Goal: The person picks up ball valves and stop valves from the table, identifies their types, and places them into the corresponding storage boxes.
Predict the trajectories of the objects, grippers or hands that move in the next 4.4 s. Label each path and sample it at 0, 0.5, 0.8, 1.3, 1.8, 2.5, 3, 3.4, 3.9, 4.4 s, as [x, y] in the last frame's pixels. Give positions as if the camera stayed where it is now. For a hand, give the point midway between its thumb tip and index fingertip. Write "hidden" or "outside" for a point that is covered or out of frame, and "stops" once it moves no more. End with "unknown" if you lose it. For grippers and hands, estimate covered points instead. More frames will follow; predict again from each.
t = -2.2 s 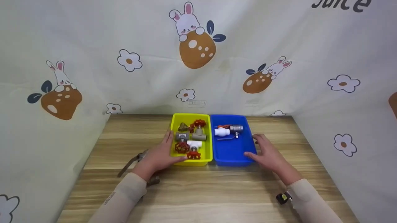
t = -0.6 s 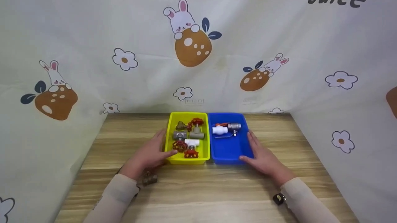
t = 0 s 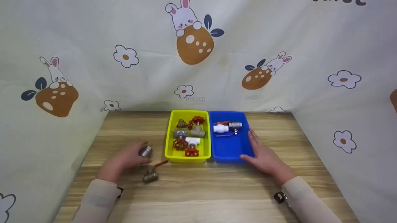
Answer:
silver ball valve with dark lever: [145, 152] [144, 153] [145, 153] [145, 153] [146, 153] [144, 151] [145, 147] [147, 144] [154, 140] [161, 137]
left hand: [148, 153] [146, 157] [147, 157] [147, 158] [148, 158] [147, 156] [149, 152] [152, 149] [158, 145] [164, 140]

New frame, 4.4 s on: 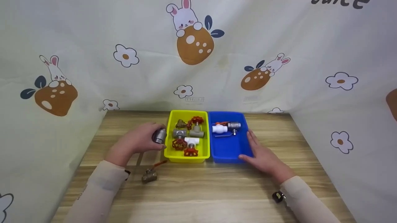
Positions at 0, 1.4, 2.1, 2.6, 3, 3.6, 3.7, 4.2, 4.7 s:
silver ball valve with dark lever: [160, 136] [179, 132] [198, 134] [210, 131] [218, 129] [230, 128] [232, 128] [236, 128] [237, 128]
left hand: [163, 140] [183, 138] [201, 138] [213, 138] [221, 136] [231, 135] [232, 134] [237, 133] [237, 133]

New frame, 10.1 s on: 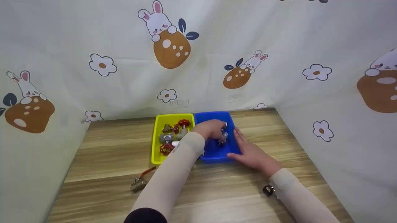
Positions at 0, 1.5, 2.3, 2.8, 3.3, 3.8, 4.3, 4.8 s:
left hand: [223, 136] [183, 144] [147, 165] [142, 181] [143, 182] stops

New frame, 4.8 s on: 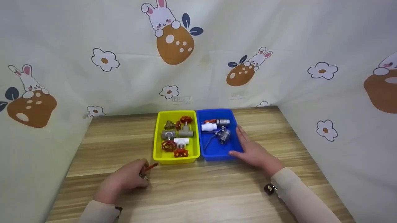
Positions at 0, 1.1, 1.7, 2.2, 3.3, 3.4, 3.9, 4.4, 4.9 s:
brass ball valve with red lever: [143, 175] [136, 171] [136, 161] [137, 153] [147, 145] [148, 145] [159, 142] [164, 140] [168, 138]
left hand: [146, 180] [141, 176] [140, 164] [142, 156] [151, 148] [152, 147] [162, 144] [166, 142] [171, 138]

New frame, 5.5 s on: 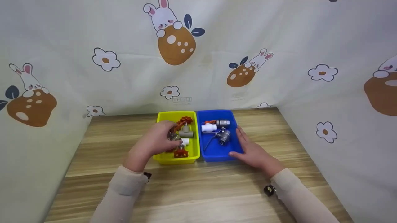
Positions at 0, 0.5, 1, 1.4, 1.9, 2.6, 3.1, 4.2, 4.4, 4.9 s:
brass ball valve with red lever: [174, 136] [181, 135] [189, 135] [197, 136] [206, 137] [216, 137] [218, 139] hidden hidden hidden
left hand: [178, 137] [185, 136] [192, 138] [199, 138] [208, 137] [217, 137] [217, 141] [218, 148] stops

